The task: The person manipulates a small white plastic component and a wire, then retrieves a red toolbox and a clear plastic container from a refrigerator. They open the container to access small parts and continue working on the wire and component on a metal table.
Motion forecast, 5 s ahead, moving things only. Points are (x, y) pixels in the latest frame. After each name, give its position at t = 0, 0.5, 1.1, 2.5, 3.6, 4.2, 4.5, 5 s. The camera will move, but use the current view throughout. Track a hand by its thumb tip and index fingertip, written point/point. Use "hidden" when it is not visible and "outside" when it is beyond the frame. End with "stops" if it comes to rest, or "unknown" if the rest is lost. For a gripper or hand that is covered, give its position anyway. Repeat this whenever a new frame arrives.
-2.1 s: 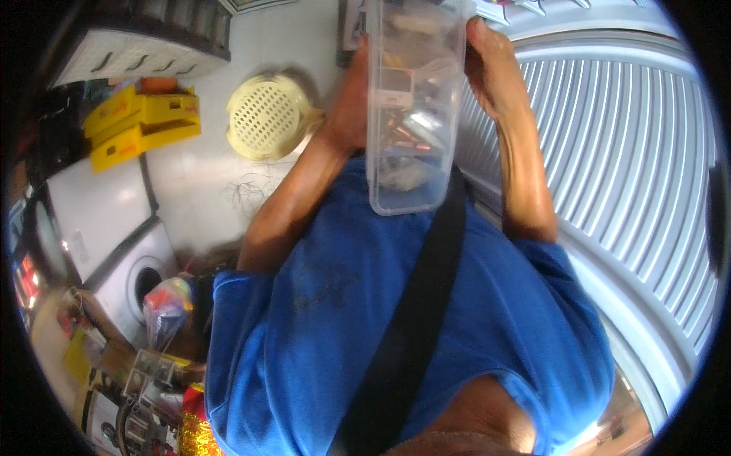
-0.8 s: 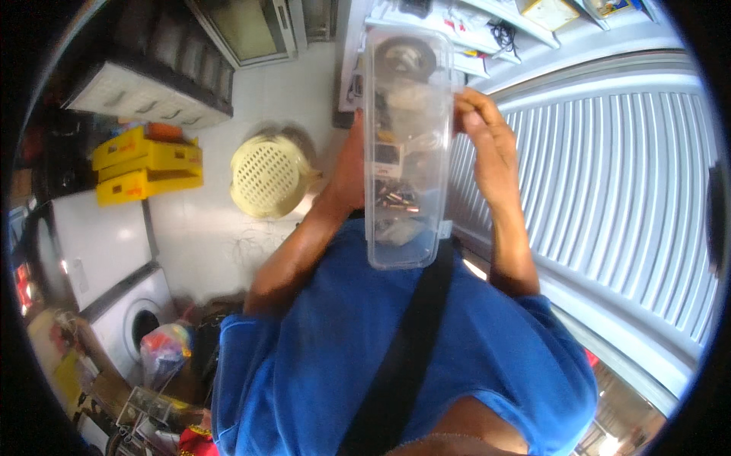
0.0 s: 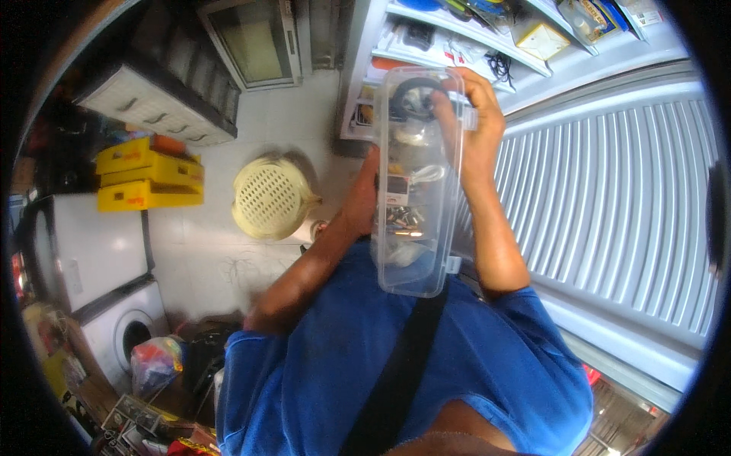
long clear plastic container: (416, 180) (414, 175) (406, 171) (391, 161) (380, 232) (370, 232) (376, 194) (581, 40)
black electrical tape roll: (417, 100) (475, 85) (460, 179) hidden hidden hidden hidden (532, 152)
left hand: (395, 158)/(413, 151) (379, 153)/(411, 143) (375, 148)/(404, 138) (390, 160)/(366, 121) (329, 199)/(333, 186) (316, 200)/(314, 198) (300, 138)/(317, 131) (553, 37)/(537, 24)
right hand: (434, 96)/(448, 85) (480, 85)/(488, 72) (450, 126)/(451, 119) (425, 225)/(406, 195) (427, 244)/(415, 216) (423, 239)/(412, 214) (435, 232)/(416, 212) (569, 116)/(542, 95)

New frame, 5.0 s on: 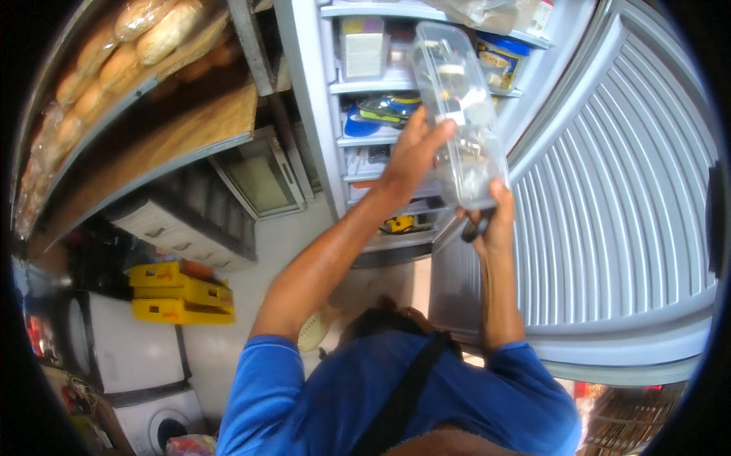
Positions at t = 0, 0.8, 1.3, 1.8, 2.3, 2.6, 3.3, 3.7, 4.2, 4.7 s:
long clear plastic container: (460, 117) (439, 73) (415, 41) (413, 58) hidden hidden hidden hidden hidden hidden
black electrical tape roll: (474, 228) (447, 162) (425, 81) hidden hidden hidden (257, 377) (286, 447) (289, 447) (290, 452)
ribbed refrigerator door: (611, 217) (611, 217) (611, 217) (611, 217) (564, 234) (500, 230) hidden hidden hidden hidden
left hand: (447, 125)/(444, 112) (391, 46)/(421, 54) (380, 124)/(387, 122) (385, 277)/(391, 269) outside outside/(301, 436) (288, 420)/(284, 412) (289, 421)/(287, 411) (297, 363)/(303, 357) (302, 389)/(309, 386)
right hand: (493, 182)/(471, 173) (445, 109)/(443, 95) (413, 38)/(430, 45) (418, 299)/(418, 303) (471, 357)/(478, 351) (420, 330)/(426, 324) (249, 397)/(249, 391) (289, 446)/(292, 453) (295, 447)/(296, 455) (295, 450)/outside

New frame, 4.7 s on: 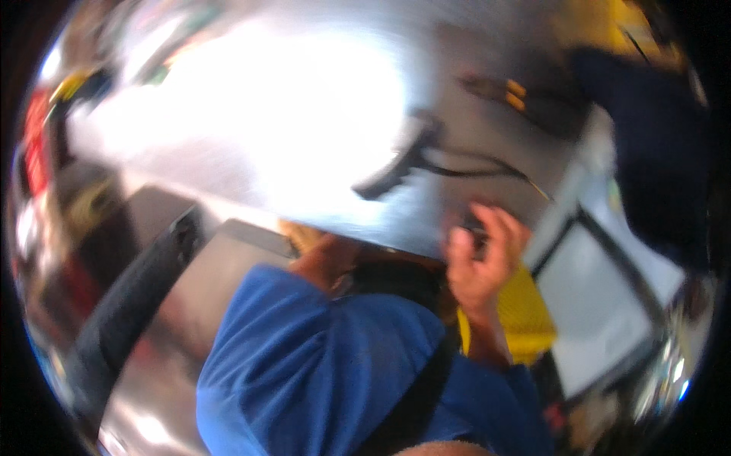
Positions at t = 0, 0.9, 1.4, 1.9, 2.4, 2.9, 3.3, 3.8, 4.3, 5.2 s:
black electrical tape roll: (472, 231) (488, 220) (488, 226) (487, 224) (483, 228) stops
clear compartment organizer box: (166, 40) (166, 40) (177, 16) (217, 21) (290, 30) (295, 20) (298, 21) (275, 18) (322, 8) (326, 12)
left hand: (417, 198)/(409, 189) (355, 281)/(369, 264) (220, 28)/(195, 2) (280, 54)/(270, 13) (253, 108)/(239, 62) (268, 80)/(250, 50) (264, 93)/(254, 67) outside outside outside
right hand: (457, 230)/(477, 209) (490, 195)/(519, 177) (477, 206)/(516, 187) (480, 206)/(516, 194) (391, 101)/(370, 21) (377, 80)/(359, 6) (372, 77)/(366, 9) outside outside (282, 16)/(274, 14)

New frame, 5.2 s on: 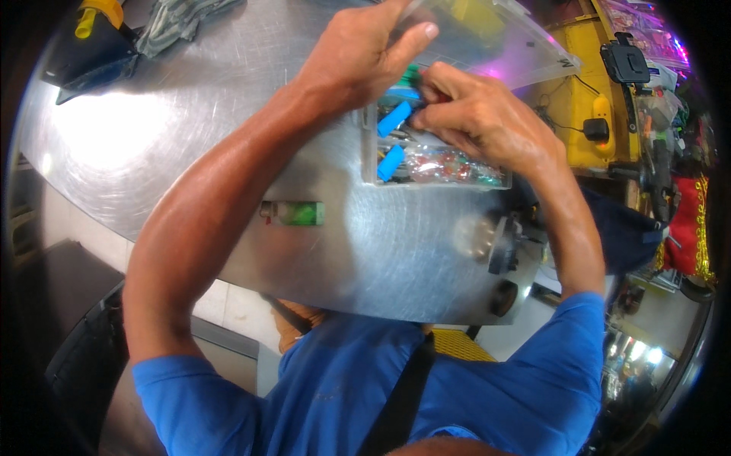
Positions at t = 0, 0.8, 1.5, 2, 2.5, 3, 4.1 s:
clear compartment organizer box: (434, 131) (458, 137) (442, 131) stops
thin white wire: hidden hidden hidden (517, 274) (512, 325) (447, 345) (413, 325)
left hand: (435, 27)/(417, 15) (503, 191)/(499, 161) (464, 369)/(465, 362) (466, 345)/(466, 341) (454, 324)/(452, 319) (419, 337)/(418, 335) (380, 331)/(376, 326)
right hand: (437, 129)/(431, 123) (574, 247)/(572, 234) (527, 266)/(538, 254) (493, 297)/(489, 287) (529, 318)/(522, 315) (469, 348)/(473, 344) (448, 325)/(451, 321)

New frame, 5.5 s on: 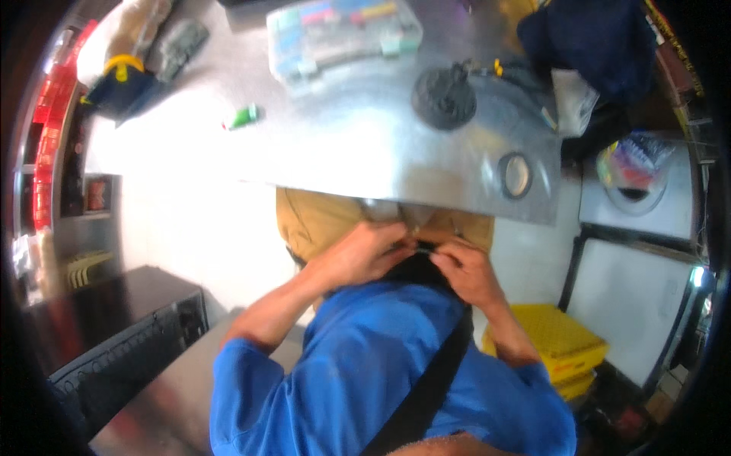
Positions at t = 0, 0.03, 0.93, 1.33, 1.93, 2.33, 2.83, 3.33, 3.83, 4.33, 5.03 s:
thin white wire: (423, 250) (426, 246) (419, 242) (426, 248) (422, 237) (420, 238) (442, 234) (435, 242) (428, 240) (414, 236) (409, 233)
left hand: (406, 250)/(404, 243) (398, 245)/(395, 238) (394, 243)/(393, 236) (382, 242)/(381, 235) (398, 244)/(398, 235) (376, 242)/(375, 236) (353, 223)/(356, 216) (374, 235)/(372, 230) (396, 240)/(394, 234) (393, 242)/(392, 236) (381, 233)/(378, 225)
right hand: (438, 258)/(444, 255) (453, 254)/(458, 254) (451, 250)/(457, 232) (485, 249)/(490, 239) (439, 253)/(446, 237) (475, 247)/(480, 228) (526, 251)/(526, 252) (492, 244)/(492, 246) (453, 246)/(454, 244) (441, 254)/(447, 234) (438, 243)/(440, 237)

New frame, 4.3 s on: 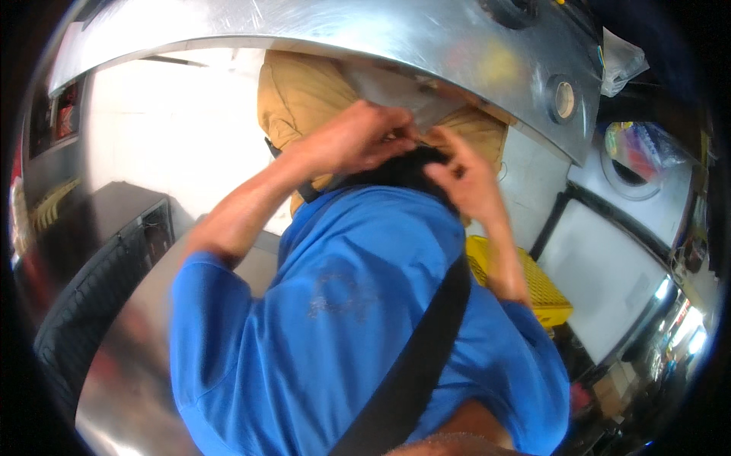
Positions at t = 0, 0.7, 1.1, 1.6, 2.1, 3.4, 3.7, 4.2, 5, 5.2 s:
thin white wire: (420, 139) (417, 133) (421, 141) (417, 132) (420, 127) (405, 127) (409, 125) (408, 124) (411, 133) (411, 135)
left hand: (398, 139)/(398, 133) (386, 126)/(383, 118) (319, 119)/(313, 121) (327, 108)/(323, 107) (400, 127)/(397, 121) (381, 130)/(379, 123) (382, 130)/(383, 120) (385, 128)/(383, 121) (386, 131)/(390, 124) (386, 133)/(392, 125)
right hand: (445, 166)/(453, 147) (446, 153)/(448, 146) (550, 206)/(551, 208) (507, 169)/(505, 168) (425, 144)/(429, 127) (430, 132)/(429, 125) (431, 128)/(430, 123) (429, 127)/(429, 122) (430, 133)/(429, 134) (428, 134)/(427, 137)

